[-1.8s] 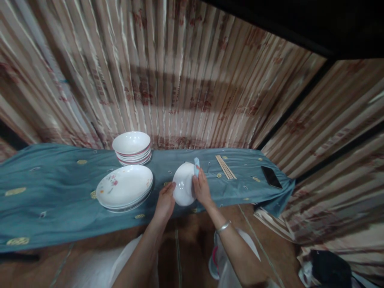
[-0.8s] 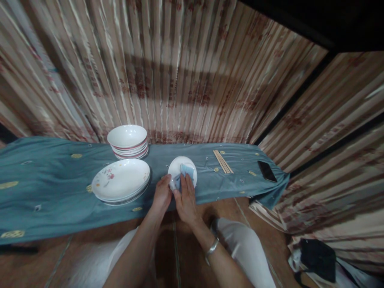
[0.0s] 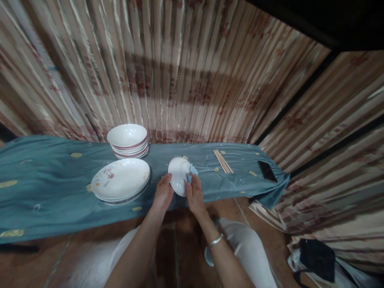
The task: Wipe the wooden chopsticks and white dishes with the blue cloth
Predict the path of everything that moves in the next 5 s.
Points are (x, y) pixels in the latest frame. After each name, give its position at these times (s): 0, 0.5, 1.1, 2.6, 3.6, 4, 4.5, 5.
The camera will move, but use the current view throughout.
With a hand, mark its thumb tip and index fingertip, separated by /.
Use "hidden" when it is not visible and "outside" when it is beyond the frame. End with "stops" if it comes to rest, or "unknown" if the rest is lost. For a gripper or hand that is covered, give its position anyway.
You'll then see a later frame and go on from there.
blue cloth: (191, 172) (183, 180) (176, 159) (196, 169) (172, 174) (166, 167) (165, 167) (174, 158)
left hand: (174, 173)/(174, 174) (174, 174)/(173, 176) (177, 174)/(177, 173) (174, 172)/(174, 172) (168, 175)/(169, 175) (165, 173)/(170, 172) (175, 172)/(174, 171) (179, 174)/(178, 171)
right hand: (189, 184)/(191, 174) (176, 200)/(181, 183) (175, 171)/(173, 161) (198, 176)/(196, 171) (176, 192)/(170, 181) (170, 179)/(164, 172) (173, 167)/(166, 168) (180, 159)/(175, 160)

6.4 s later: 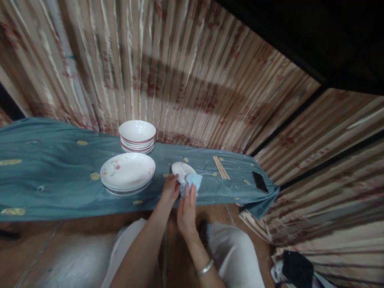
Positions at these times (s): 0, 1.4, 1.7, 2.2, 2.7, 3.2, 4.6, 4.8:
blue cloth: (191, 182) (186, 161) (195, 166) (196, 176) (182, 173) (173, 161) (202, 178) (199, 184)
right hand: (183, 199)/(187, 185) (190, 166)/(186, 163) (197, 173)/(193, 169) (196, 186)/(194, 179) (186, 181)/(180, 172) (179, 162)/(173, 162) (199, 185)/(199, 180) (193, 192)/(196, 183)

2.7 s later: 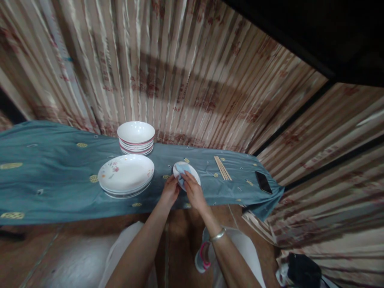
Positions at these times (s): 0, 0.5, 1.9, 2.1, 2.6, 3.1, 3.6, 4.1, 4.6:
blue cloth: (182, 174) (172, 162) (203, 179) (199, 185) (186, 179) (176, 170) (180, 163) (192, 166) (186, 176)
left hand: (183, 176)/(180, 174) (184, 176)/(182, 173) (183, 176)/(180, 174) (182, 176)/(180, 174) (180, 176)/(178, 174) (172, 171)/(176, 172) (179, 172)/(178, 171) stops
right hand: (185, 183)/(180, 174) (179, 163)/(172, 164) (200, 187)/(199, 181) (193, 195)/(196, 185) (180, 196)/(180, 182) (177, 187)/(171, 178) (182, 173)/(178, 164) (193, 174)/(189, 169) (188, 191)/(185, 178)

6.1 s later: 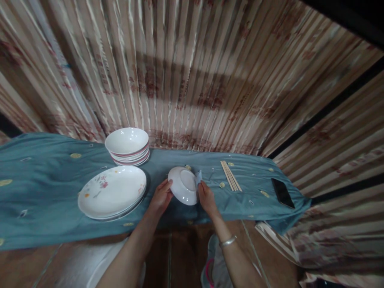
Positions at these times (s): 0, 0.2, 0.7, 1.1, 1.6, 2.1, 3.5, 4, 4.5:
small white dish: (183, 186) (185, 184) (191, 184) (194, 180) (203, 175) hidden (211, 162) (211, 161) (210, 165)
blue cloth: (199, 177) (202, 183) (198, 196) hidden hidden hidden (210, 178) (209, 178) (203, 184)
left hand: (175, 180)/(175, 178) (176, 179)/(176, 178) (184, 182)/(183, 180) (192, 182)/(190, 178) (196, 184)/(194, 178) (198, 187)/(195, 181) (207, 180)/(204, 173) (206, 182)/(204, 176) (197, 189)/(193, 181)
right hand: (200, 184)/(196, 181) (200, 194)/(197, 187) (196, 202)/(200, 185) (202, 196)/(204, 181) (218, 187)/(215, 183) unknown

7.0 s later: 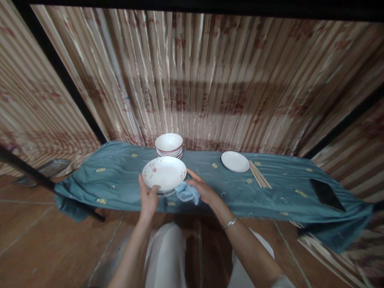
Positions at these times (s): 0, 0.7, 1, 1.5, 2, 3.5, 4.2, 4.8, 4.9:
blue cloth: (187, 193) (221, 191) (231, 184) (215, 182) (213, 183) (201, 174) (211, 164) (219, 181) (218, 182)
white floral plate: (164, 173) (193, 172) (203, 177) (207, 184) (207, 184) (210, 184) stops
right hand: (185, 182)/(183, 169) (218, 180)/(212, 173) (230, 175)/(227, 173) (216, 180)/(215, 172) (214, 188)/(209, 186) (201, 183)/(195, 177) (211, 180)/(206, 171) (222, 194)/(217, 193) (224, 195)/(217, 196)

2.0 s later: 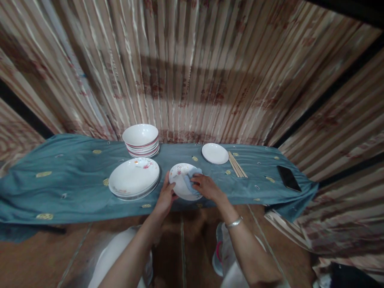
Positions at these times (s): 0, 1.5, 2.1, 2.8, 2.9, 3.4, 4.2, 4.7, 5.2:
blue cloth: (192, 179) (179, 172) (191, 159) (199, 176) (198, 178) (182, 182) (197, 169) (196, 182) (183, 183)
right hand: (193, 185)/(189, 183) (179, 182)/(173, 175) (191, 176)/(185, 167) (202, 189)/(197, 189) (204, 190)/(197, 192) (190, 195)/(181, 194) (194, 181)/(193, 173) (200, 193)/(195, 191) (189, 194)/(181, 181)

